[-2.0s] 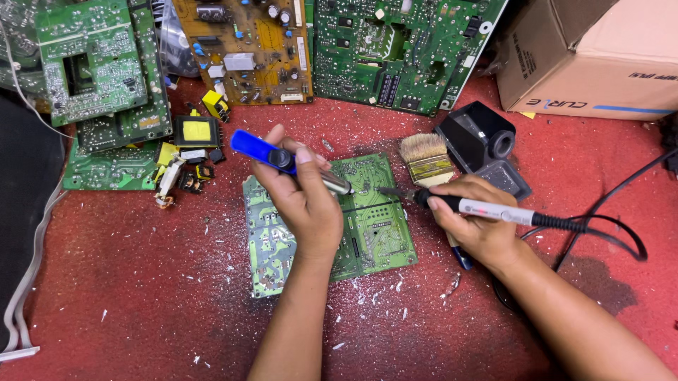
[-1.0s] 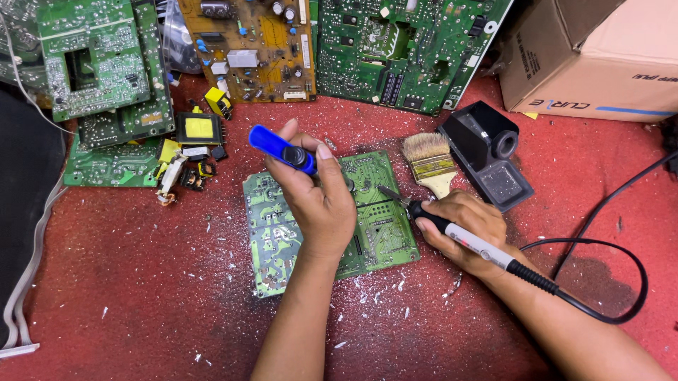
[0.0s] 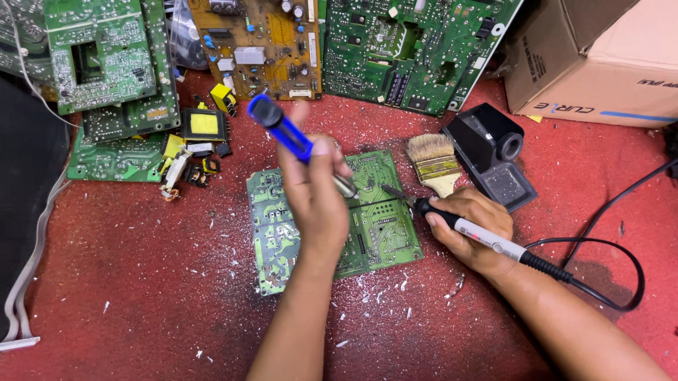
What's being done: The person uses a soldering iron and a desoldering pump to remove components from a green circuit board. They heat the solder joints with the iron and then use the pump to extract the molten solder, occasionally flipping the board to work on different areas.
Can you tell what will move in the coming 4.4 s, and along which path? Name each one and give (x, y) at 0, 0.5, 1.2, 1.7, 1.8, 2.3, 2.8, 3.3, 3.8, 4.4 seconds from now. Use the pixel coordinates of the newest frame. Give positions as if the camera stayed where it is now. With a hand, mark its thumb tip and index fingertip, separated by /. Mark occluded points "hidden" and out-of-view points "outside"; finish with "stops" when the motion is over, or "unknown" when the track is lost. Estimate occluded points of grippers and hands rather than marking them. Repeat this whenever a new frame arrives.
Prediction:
blue and silver desoldering pump: (305, 151) (299, 178) (290, 163) (300, 153) (301, 151) (302, 146) (292, 186) (290, 162) (314, 172) (319, 174)
white and black soldering iron: (468, 229) (469, 227) (469, 226) (471, 224) (472, 225) (496, 179) (493, 170) (499, 162) stops
left hand: (321, 141)/(315, 113) (262, 163)/(328, 193) (276, 149)/(281, 116) (313, 149)/(300, 124) (317, 147)/(299, 121) (305, 154)/(329, 131) (229, 197)/(322, 204) (275, 149)/(289, 120) (283, 162)/(324, 149) (295, 163)/(339, 163)
right hand: (429, 215)/(432, 203) (431, 212)/(435, 202) (431, 211)/(435, 202) (432, 209)/(436, 201) (431, 210)/(435, 202) (467, 169)/(459, 170) (468, 158)/(461, 161) (476, 152)/(474, 156) (469, 154)/(469, 157) (462, 159)/(466, 163)

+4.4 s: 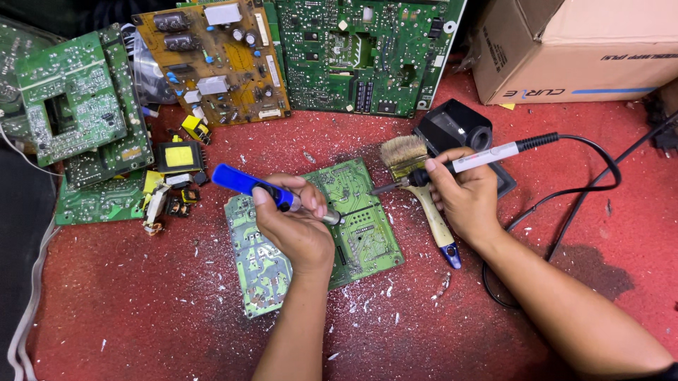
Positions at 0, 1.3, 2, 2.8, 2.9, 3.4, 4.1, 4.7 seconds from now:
white and black soldering iron: (466, 163) (456, 153) stops
right hand: (429, 161)/(434, 164) (425, 155)/(426, 156) (428, 157)/(426, 165) (422, 166)/(425, 168) (422, 167)/(425, 167) (422, 168)/(427, 169) (420, 167)/(425, 170) (415, 165)/(421, 167)

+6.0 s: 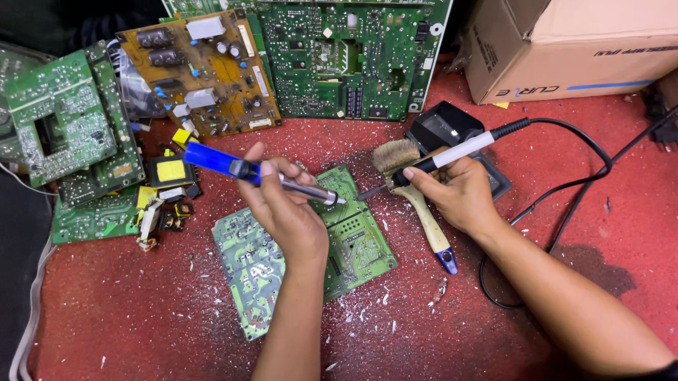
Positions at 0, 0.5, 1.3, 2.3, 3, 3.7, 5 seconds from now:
blue and silver desoldering pump: (263, 176) (273, 176) (289, 172) (256, 214) (263, 191) (251, 160) (252, 184)
left hand: (267, 166)/(261, 147) (277, 167)/(272, 151) (299, 167)/(293, 148) (175, 207)/(281, 237) (231, 175)/(259, 154) (244, 163)/(221, 123) (214, 173)/(242, 146)
right hand: (407, 174)/(415, 172) (404, 174)/(411, 172) (403, 169)/(410, 168) (417, 168)/(421, 175) stops

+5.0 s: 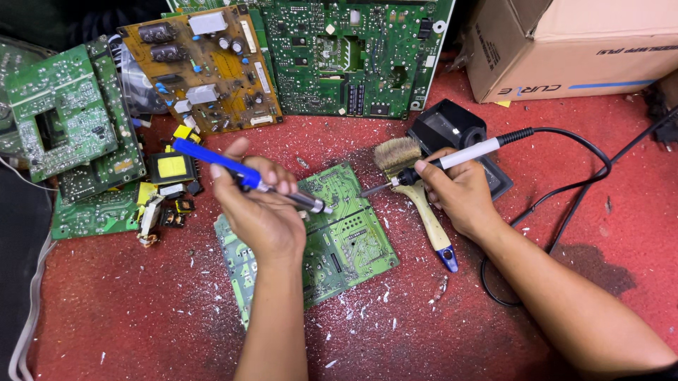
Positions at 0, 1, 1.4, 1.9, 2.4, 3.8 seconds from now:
blue and silver desoldering pump: (253, 180) (274, 177) (273, 175) (281, 175) stops
white and black soldering iron: (448, 161) (448, 161) (450, 164) (451, 166) (452, 168) (452, 180)
left hand: (216, 168)/(244, 141) (246, 165)/(283, 151) (246, 165)/(284, 152) stops
right hand: (419, 164)/(422, 167) (419, 164)/(422, 168) (414, 167)/(419, 166) (413, 172)/(418, 169) (413, 172)/(417, 171) (410, 183)/(412, 177)

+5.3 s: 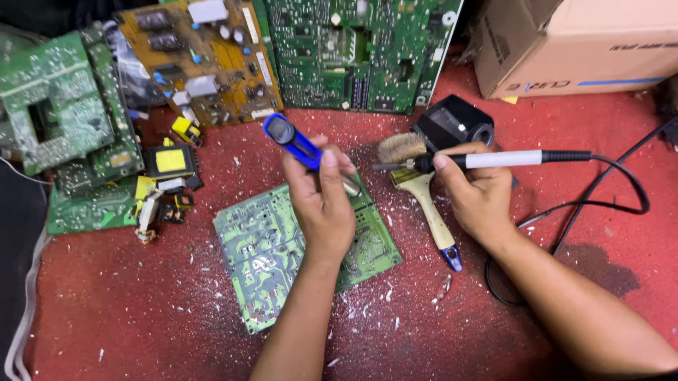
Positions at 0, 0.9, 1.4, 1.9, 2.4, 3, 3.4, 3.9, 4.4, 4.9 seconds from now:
blue and silver desoldering pump: (311, 157) (264, 182) (262, 178) (269, 151) (273, 187) (256, 180) (277, 175) stops
white and black soldering iron: (479, 161) (460, 158) (457, 159) (457, 159) (457, 159) (457, 159) (457, 158) (455, 159) (456, 160) (458, 165)
left hand: (326, 155)/(323, 137) (230, 150)/(235, 124) (232, 158)/(245, 136) (275, 149)/(255, 118) (243, 178)/(298, 189) (227, 161)/(245, 134) (254, 162)/(280, 142) (259, 166)/(291, 151) stops
right hand: (441, 156)/(441, 151) (429, 160)/(428, 163) (426, 162)/(426, 166) (427, 161)/(428, 166) (427, 161)/(426, 166) (426, 160)/(425, 166) (427, 160)/(426, 165) (426, 161)/(425, 166) (426, 162)/(425, 167) (422, 167)/(429, 173)

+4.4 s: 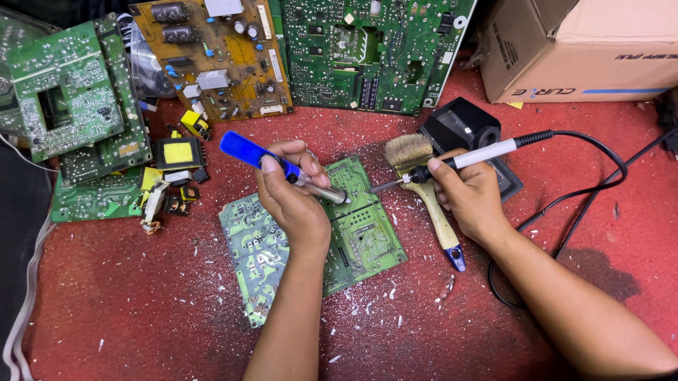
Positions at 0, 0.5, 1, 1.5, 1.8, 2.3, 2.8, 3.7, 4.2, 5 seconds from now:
blue and silver desoldering pump: (288, 170) (290, 170) (289, 170) (289, 171) (288, 170) (287, 170) (320, 169) (226, 246) (247, 247) (194, 244)
white and black soldering iron: (462, 161) (463, 167) (464, 179) (460, 214) (442, 249) (467, 189) (465, 180) (472, 187) (459, 173) (444, 164)
light green circuit board with black line: (312, 240) (312, 240) (312, 240) (312, 240) (312, 240) (312, 240) (312, 240) (311, 204) (321, 188) (300, 184)
left hand: (269, 158)/(298, 145) (270, 158)/(301, 145) (268, 156)/(299, 145) (267, 157)/(298, 146) (266, 157)/(298, 146) (265, 157)/(296, 146) (362, 176)/(350, 169) (269, 250)/(264, 179) (317, 261)/(274, 200) (216, 242)/(201, 230)
right hand: (432, 162)/(431, 167) (427, 168)/(434, 174) (423, 178)/(436, 182) (414, 198)/(435, 210) (405, 224)/(429, 237) (420, 187)/(433, 180) (421, 181)/(429, 177) (422, 202)/(434, 201) (417, 180)/(419, 176) (408, 161)/(403, 154)

